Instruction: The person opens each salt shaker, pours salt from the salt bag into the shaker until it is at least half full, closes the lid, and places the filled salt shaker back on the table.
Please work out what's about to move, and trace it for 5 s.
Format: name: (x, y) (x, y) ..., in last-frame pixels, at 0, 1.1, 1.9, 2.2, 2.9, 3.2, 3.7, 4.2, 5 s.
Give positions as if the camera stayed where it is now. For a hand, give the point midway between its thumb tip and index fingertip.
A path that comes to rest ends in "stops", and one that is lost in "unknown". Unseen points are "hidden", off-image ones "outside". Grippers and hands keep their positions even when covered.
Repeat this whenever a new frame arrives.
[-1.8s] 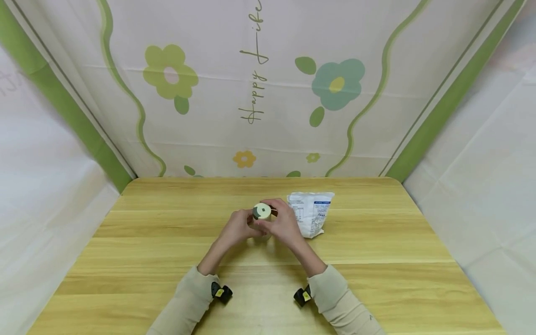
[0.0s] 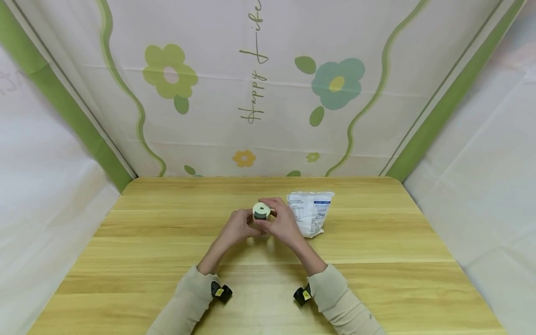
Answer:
pale green salt shaker lid: (261, 211) (261, 211) (261, 211) (261, 211) (261, 211) (261, 210) (262, 208) (267, 214) (280, 233)
right hand: (256, 212) (258, 213) (257, 213) (258, 211) (257, 212) (258, 211) (259, 209) (263, 215) (275, 237)

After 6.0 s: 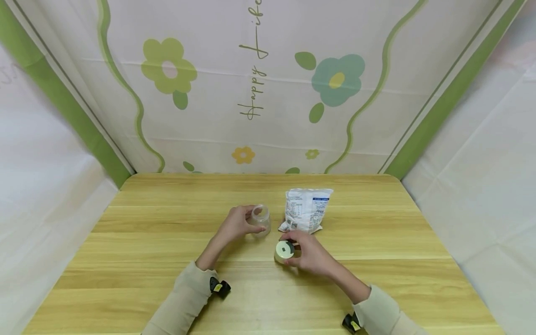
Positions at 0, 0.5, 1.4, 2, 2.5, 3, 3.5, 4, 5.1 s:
right hand: (282, 256) (281, 259) (299, 239) (329, 212) (329, 207) (316, 212) (306, 222) (304, 219) (302, 217)

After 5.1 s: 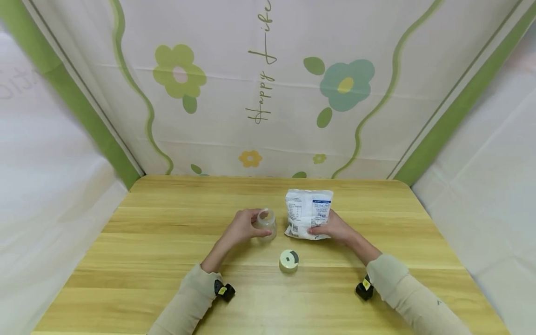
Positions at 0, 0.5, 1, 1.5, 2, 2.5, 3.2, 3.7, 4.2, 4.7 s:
white and blue salt bag: (308, 214) (311, 210) (313, 210) (309, 209) (302, 208) stops

